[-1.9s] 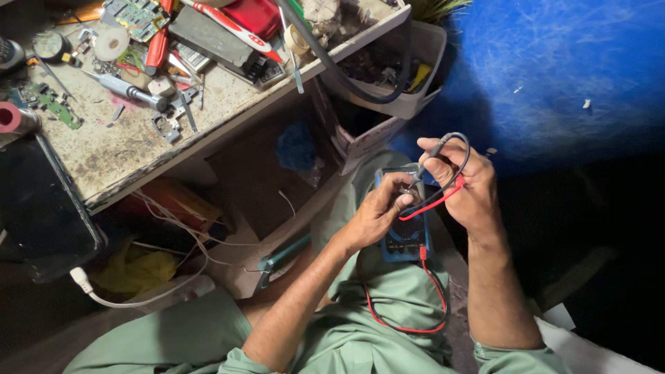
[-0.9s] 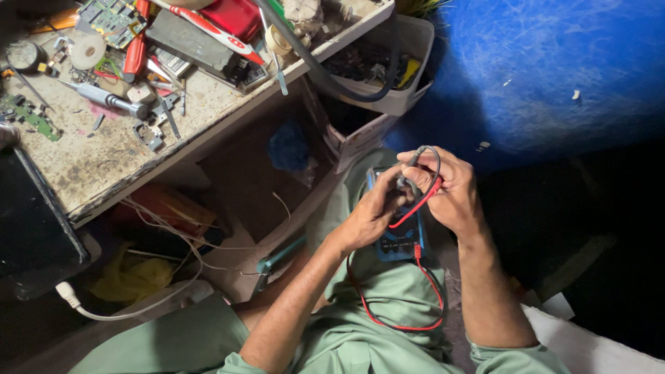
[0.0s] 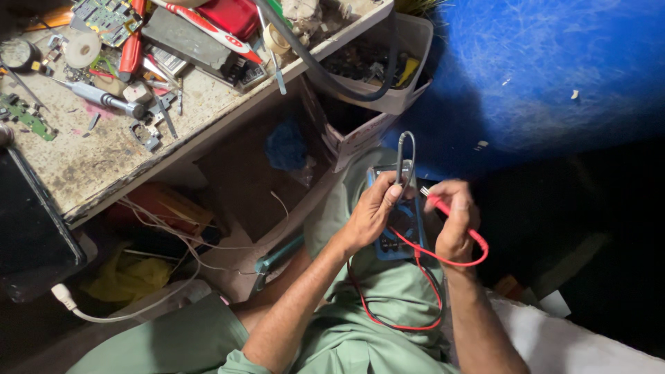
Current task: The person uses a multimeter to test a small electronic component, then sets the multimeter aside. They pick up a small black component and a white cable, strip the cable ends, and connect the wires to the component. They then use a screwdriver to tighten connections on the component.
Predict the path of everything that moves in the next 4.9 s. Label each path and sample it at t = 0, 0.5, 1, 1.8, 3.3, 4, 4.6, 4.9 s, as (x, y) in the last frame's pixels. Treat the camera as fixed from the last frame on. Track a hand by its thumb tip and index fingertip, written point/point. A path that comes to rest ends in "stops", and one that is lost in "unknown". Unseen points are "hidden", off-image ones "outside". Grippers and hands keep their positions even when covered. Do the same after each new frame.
red test probe with lead: (447, 210) (436, 213) (436, 213) (434, 217) (433, 219) (432, 222) stops
black test probe with lead: (399, 166) (398, 165) (399, 165) (388, 166) (371, 203) (378, 207) (377, 213) (377, 214)
small black component: (402, 195) (403, 200) (402, 201) (396, 201) (397, 203) (398, 205) stops
left hand: (398, 190)/(408, 183) (397, 188)/(406, 179) (398, 187)/(407, 180) (392, 194)/(399, 185) (388, 208)/(391, 194) (386, 213)/(392, 198) stops
right hand: (459, 192)/(433, 188) (408, 207)/(412, 196) (405, 207)/(412, 196) (405, 211)/(411, 199) (404, 210)/(412, 200) (404, 212)/(411, 200) stops

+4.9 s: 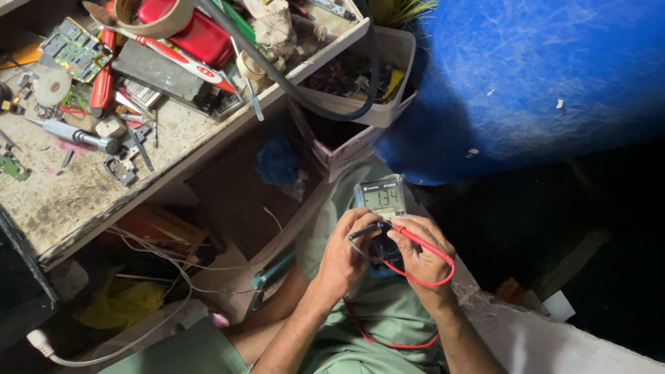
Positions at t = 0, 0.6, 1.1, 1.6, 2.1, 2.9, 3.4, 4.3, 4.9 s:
black test probe with lead: (365, 231) (363, 229) (364, 228) (364, 228) (364, 228) (363, 227) (359, 232) (356, 243) (368, 255)

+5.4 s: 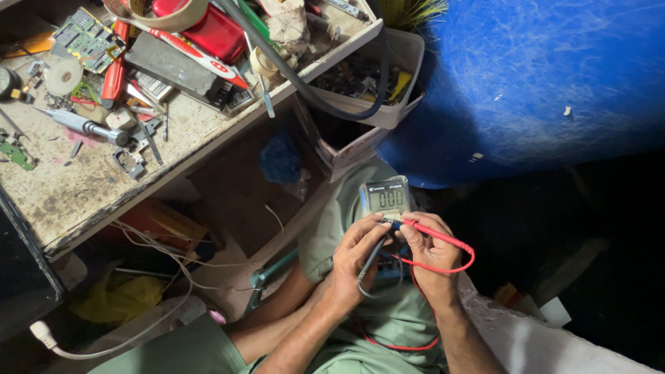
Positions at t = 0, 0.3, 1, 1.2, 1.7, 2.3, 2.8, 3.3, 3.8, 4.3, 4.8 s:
red test probe with lead: (436, 234) (438, 227) (439, 226) (439, 226) (438, 226) (430, 223) stops
left hand: (370, 255)/(387, 226) (370, 253)/(385, 225) (378, 241)/(384, 224) (381, 240)/(384, 223) (378, 246)/(385, 224) (379, 243)/(383, 225) (371, 248)/(384, 226) (375, 246)/(383, 227) stops

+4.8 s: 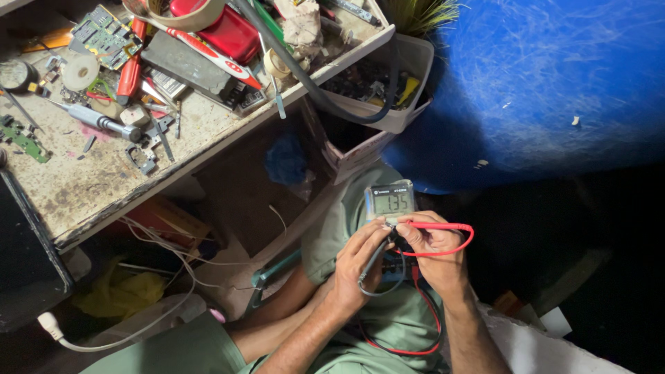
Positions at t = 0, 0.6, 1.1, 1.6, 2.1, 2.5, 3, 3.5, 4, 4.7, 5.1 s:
red test probe with lead: (435, 225) (436, 243) (426, 245) (372, 281) (295, 305) (287, 308) (293, 312) (300, 312) (311, 323) (333, 256) (333, 256)
black test probe with lead: (374, 259) (373, 259) (339, 267) (294, 225) stops
small black component: (392, 223) (395, 227) (396, 227) (341, 254) (276, 270) (272, 271) (279, 268) (284, 267) (259, 262) (346, 275) (359, 270)
left hand: (380, 246)/(387, 229) (386, 244)/(387, 229) (352, 252)/(348, 237) (312, 278)/(295, 281) (271, 289)/(258, 280) (283, 298)/(261, 290) (299, 287)/(274, 253) (296, 278)/(289, 252) (270, 269)/(257, 252) (362, 272)/(355, 270) (377, 269)/(366, 262)
right hand: (402, 228)/(398, 221) (407, 236)/(411, 218) (397, 232)/(406, 220) (349, 259)/(355, 249) (293, 272)/(286, 271) (285, 278)/(280, 270) (282, 278)/(283, 273) (292, 284)/(291, 275) (349, 307)/(320, 297) (396, 248)/(406, 251) (391, 246)/(406, 248)

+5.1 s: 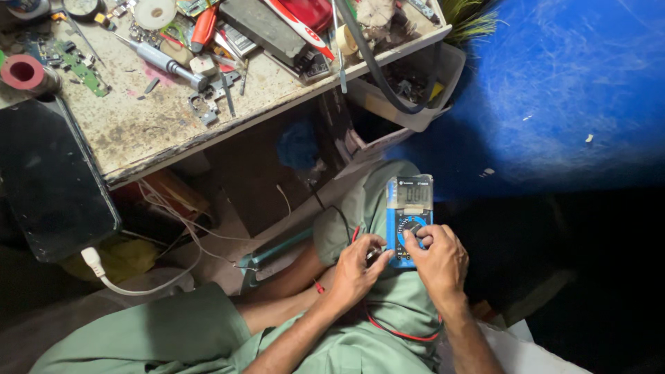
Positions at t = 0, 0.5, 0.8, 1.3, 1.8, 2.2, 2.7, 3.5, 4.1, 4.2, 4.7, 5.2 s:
blue digital multimeter: (409, 221) (409, 219) (417, 220) (459, 204) hidden hidden hidden hidden (488, 72) (470, 71) (426, 74) (421, 85)
red test probe with lead: (355, 235) (355, 235) (355, 235) (355, 235) (337, 228) (370, 204) (459, 125) (488, 240) (483, 161) hidden hidden hidden
black test probe with lead: (316, 197) (316, 197) (316, 197) (316, 197) (352, 194) (389, 190) (455, 184) (481, 267) hidden hidden hidden hidden
small black component: (373, 252) (376, 248) (374, 251) (340, 242) (363, 262) (385, 240) (412, 212) (407, 226) (286, 245) (288, 243) (293, 237) (294, 240)
left hand: (392, 254)/(381, 245) (395, 253)/(385, 236) (392, 254)/(385, 242) (352, 243)/(339, 230) (380, 264)/(371, 250) (344, 227)/(354, 208) (411, 221)/(419, 201) (415, 231)/(424, 211) (302, 235)/(295, 223) (304, 235)/(297, 223) (306, 232)/(300, 219) (309, 235)/(302, 222)
right hand: (407, 234)/(420, 238) (409, 236)/(419, 232) (397, 251)/(439, 219) (492, 233)/(448, 205) (650, 242)/(573, 185) (659, 256)/(581, 193) (638, 268)/(566, 203) (475, 241)/(481, 185) (481, 111)/(510, 69) (469, 104)/(483, 63) (438, 90)/(437, 59) (431, 101)/(430, 68)

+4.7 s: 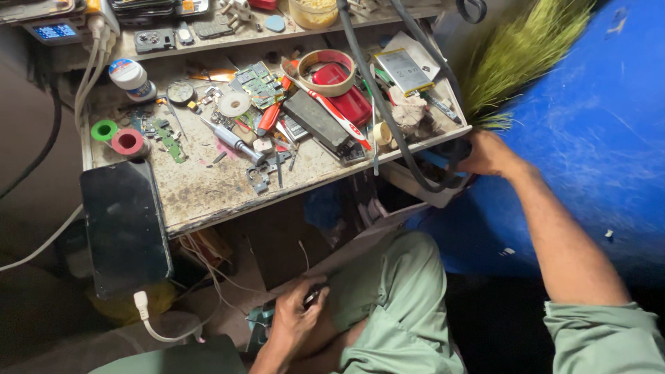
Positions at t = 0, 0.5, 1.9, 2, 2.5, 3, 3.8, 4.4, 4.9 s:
small black component: (313, 295) (314, 298) hidden hidden hidden hidden (302, 269) (300, 269) (290, 287)
large masking tape roll: (326, 72) (326, 72) outside outside outside outside outside outside hidden
small cream tape roll: (382, 134) (382, 134) (382, 134) (382, 134) (382, 134) (382, 134) (386, 143) (288, 17) (236, 57)
right hand: (455, 168)/(455, 141) (448, 177)/(448, 148) (409, 18)/(412, 0) outside outside outside (384, 148)/(395, 141) (291, 41)/(295, 33) (307, 156)/(303, 135)

